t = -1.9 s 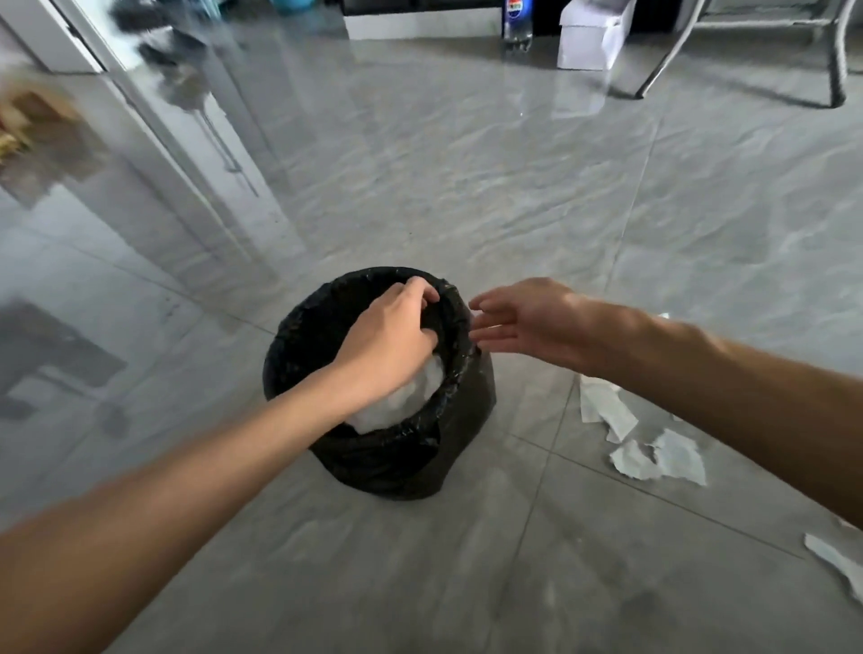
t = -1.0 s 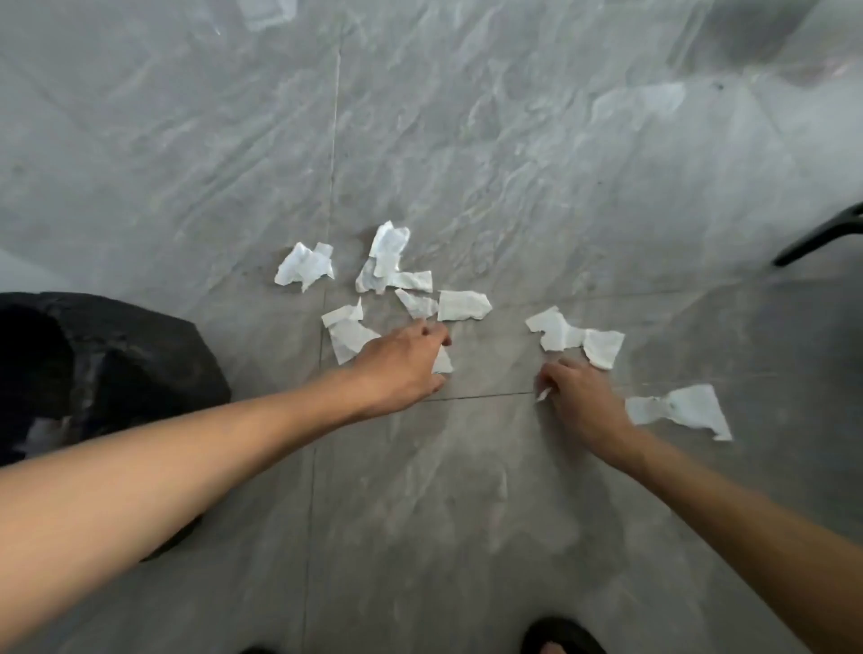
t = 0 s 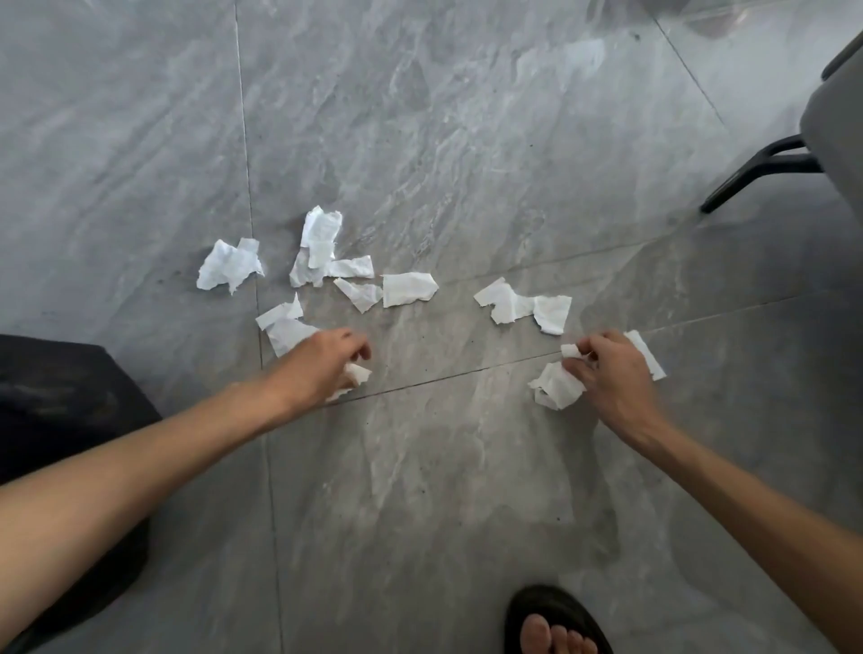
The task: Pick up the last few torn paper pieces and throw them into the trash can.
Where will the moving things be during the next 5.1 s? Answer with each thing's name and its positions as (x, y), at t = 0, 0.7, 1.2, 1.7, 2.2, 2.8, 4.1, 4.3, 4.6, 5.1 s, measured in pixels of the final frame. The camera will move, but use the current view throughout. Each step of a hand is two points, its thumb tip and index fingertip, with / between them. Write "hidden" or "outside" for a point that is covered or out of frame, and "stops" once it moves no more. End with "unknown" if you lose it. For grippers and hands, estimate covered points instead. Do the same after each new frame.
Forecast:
crumpled white paper scraps: (352, 376) (346, 389) (379, 375) (378, 291) outside hidden hidden hidden hidden hidden
bunch of torn white paper: (558, 382) (623, 356) (552, 331) (498, 316) (21, 321) hidden hidden hidden hidden hidden
folded white paper scraps: (286, 328) (286, 328) (286, 328) (286, 328) (286, 328) (286, 328) (282, 321) (299, 316) (312, 342) (293, 304)
flat white paper scraps: (409, 289) (409, 289) (409, 289) (409, 289) (409, 289) (409, 289) (400, 287) (406, 294) (382, 296) (361, 315)
left hand: (355, 383)/(362, 357) (348, 391)/(341, 390) (396, 370)/(389, 369) (380, 304)/(371, 300) outside outside (311, 349)/(314, 343) (313, 347)/(312, 345) (304, 350)/(305, 345) (289, 306)/(288, 283)
right hand: (569, 358)/(573, 361) (633, 369)/(636, 342) (566, 329)/(566, 295) (498, 310)/(501, 308) outside outside (413, 293)/(400, 275) (423, 290)/(415, 288) (392, 298)/(387, 291) (372, 306)/(363, 304)

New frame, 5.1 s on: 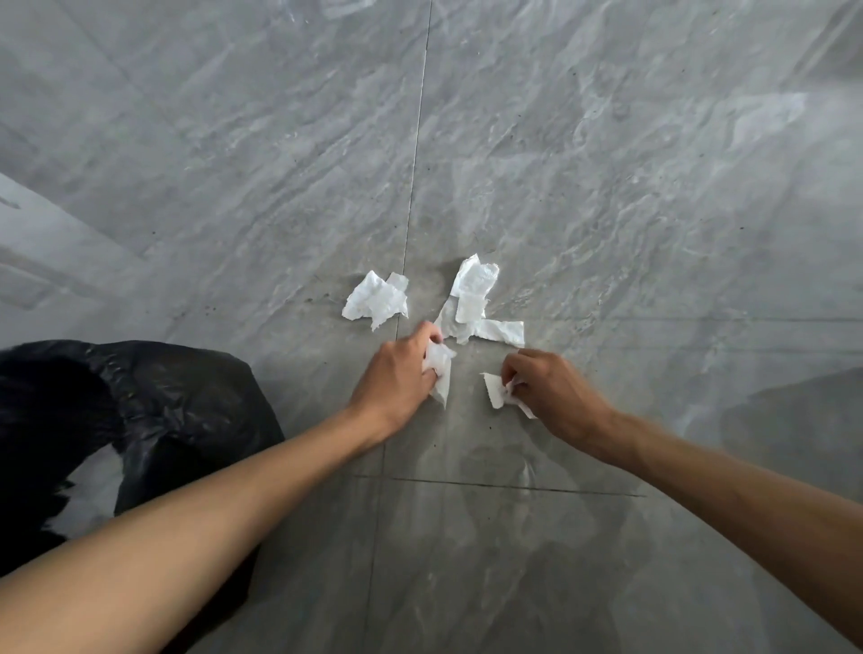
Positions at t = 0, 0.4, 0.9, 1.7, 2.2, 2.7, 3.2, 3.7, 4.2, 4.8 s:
folded white paper scraps: (438, 367) (473, 306) (475, 318) outside hidden hidden hidden hidden hidden hidden
flat white paper scraps: (503, 392) (542, 368) (535, 369) (116, 375) (13, 487) hidden hidden hidden hidden hidden
crumpled white paper piece: (376, 299) (376, 299) (376, 299) (376, 299) (376, 299) (376, 299) (393, 293) (400, 283) (105, 341) hidden
small white paper strip: (502, 332) (502, 332) (502, 332) (502, 332) (502, 332) (502, 332) (479, 336) (477, 332) (237, 305) hidden
left hand: (433, 368)/(439, 343) (468, 309)/(472, 283) (470, 307)/(467, 307) outside outside (227, 316)/(239, 291) (396, 306)/(385, 282) (395, 284)/(393, 288) (65, 349)/(63, 344) outside
right hand: (519, 386)/(510, 383) (550, 361)/(541, 349) (541, 355)/(532, 350) (72, 376)/(75, 369) outside/(23, 444) (390, 328)/(386, 317) (481, 334)/(489, 334) (471, 329)/(472, 333) (205, 321)/(210, 327) outside

